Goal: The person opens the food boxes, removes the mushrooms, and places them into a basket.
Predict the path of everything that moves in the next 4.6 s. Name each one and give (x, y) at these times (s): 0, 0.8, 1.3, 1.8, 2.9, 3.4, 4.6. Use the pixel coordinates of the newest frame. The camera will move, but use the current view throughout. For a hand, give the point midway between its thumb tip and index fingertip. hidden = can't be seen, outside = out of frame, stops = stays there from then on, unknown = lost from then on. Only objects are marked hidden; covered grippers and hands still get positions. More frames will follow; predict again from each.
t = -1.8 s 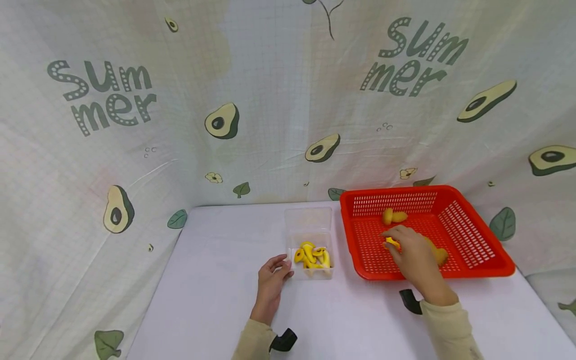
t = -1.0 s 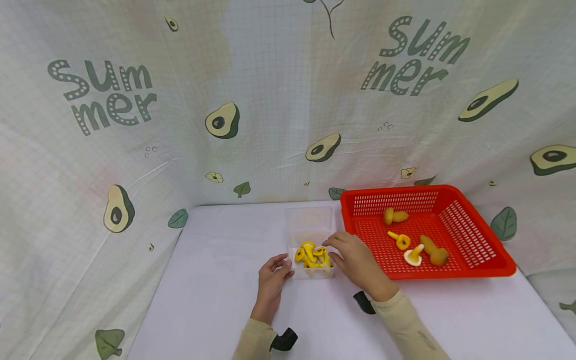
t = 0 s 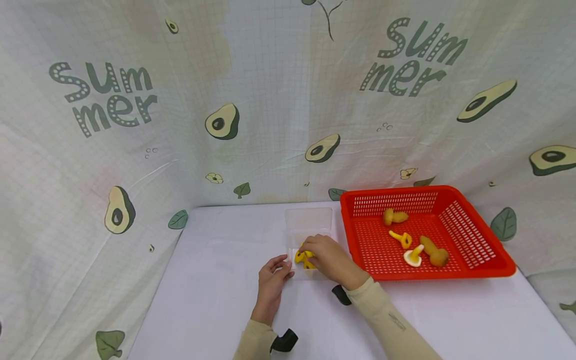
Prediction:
yellow chanterelle mushroom: (310, 265) (309, 265) (309, 264) (310, 265) (310, 265) (309, 261) (362, 237)
right hand: (305, 261) (306, 269) (307, 269) (309, 269) (307, 268) (303, 258) (369, 240)

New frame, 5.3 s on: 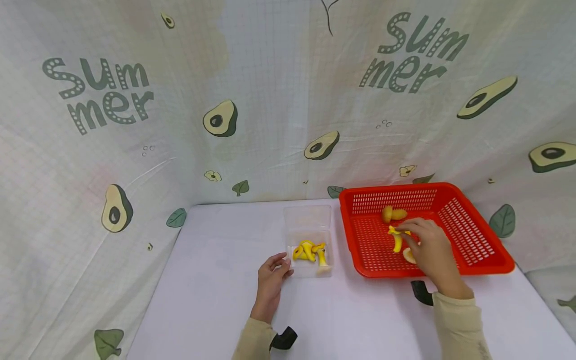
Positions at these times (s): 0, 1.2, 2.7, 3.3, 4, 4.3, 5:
yellow chanterelle mushroom: (397, 239) (400, 262) stops
yellow chanterelle mushroom: (308, 249) (308, 249) hidden (300, 254) (299, 243) (313, 239) (372, 239)
right hand: (405, 237) (324, 253) (301, 257) (299, 257) (303, 245) (320, 243) (380, 245)

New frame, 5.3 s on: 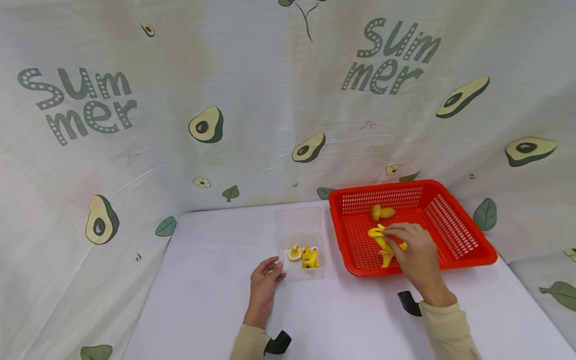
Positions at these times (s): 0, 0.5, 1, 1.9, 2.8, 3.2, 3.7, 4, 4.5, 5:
yellow chanterelle mushroom: (379, 235) (393, 236) (402, 248) (412, 259) stops
yellow chanterelle mushroom: (295, 253) (295, 253) (295, 253) (295, 253) (294, 254) (293, 256) (292, 253) (301, 250) (332, 245) (360, 244)
right hand: (388, 241) (404, 236) (405, 236) (307, 253) (294, 255) (296, 257) (297, 251) (308, 248) (341, 244) (374, 243)

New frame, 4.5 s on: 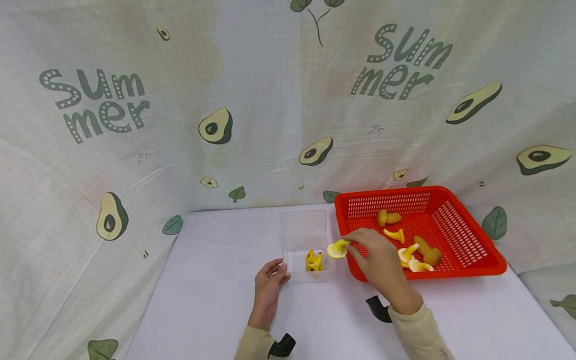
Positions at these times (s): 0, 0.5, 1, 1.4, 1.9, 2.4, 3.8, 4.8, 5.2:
yellow chanterelle mushroom: (338, 249) (366, 249) (380, 250) (386, 249) (392, 249) (397, 249) (368, 261) stops
right hand: (347, 247) (380, 248) (396, 248) (403, 248) (409, 246) (415, 244) (359, 250) (310, 267) (308, 269)

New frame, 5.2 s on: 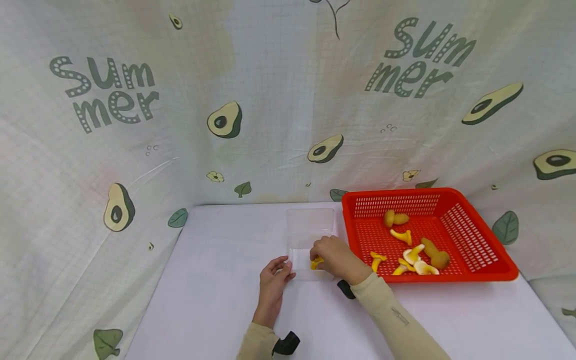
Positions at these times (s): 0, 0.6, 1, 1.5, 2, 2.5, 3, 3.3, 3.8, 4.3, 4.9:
yellow chanterelle mushroom: (317, 263) (315, 266) (316, 263) (331, 251) (363, 246) (391, 242) (408, 240) (407, 250) stops
right hand: (315, 268) (315, 268) (315, 264) (332, 260) (365, 256) (391, 254) (409, 252) (409, 251) (349, 256) (320, 261) (316, 259)

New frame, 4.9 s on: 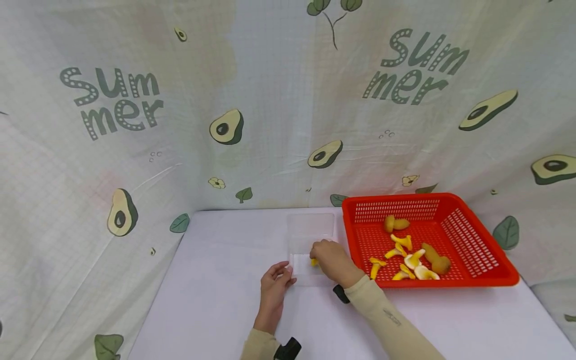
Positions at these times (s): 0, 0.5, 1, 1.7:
yellow chanterelle mushroom: (315, 262) (315, 263) (315, 259) (362, 239)
right hand: (315, 263) (315, 263) (312, 257) (362, 241)

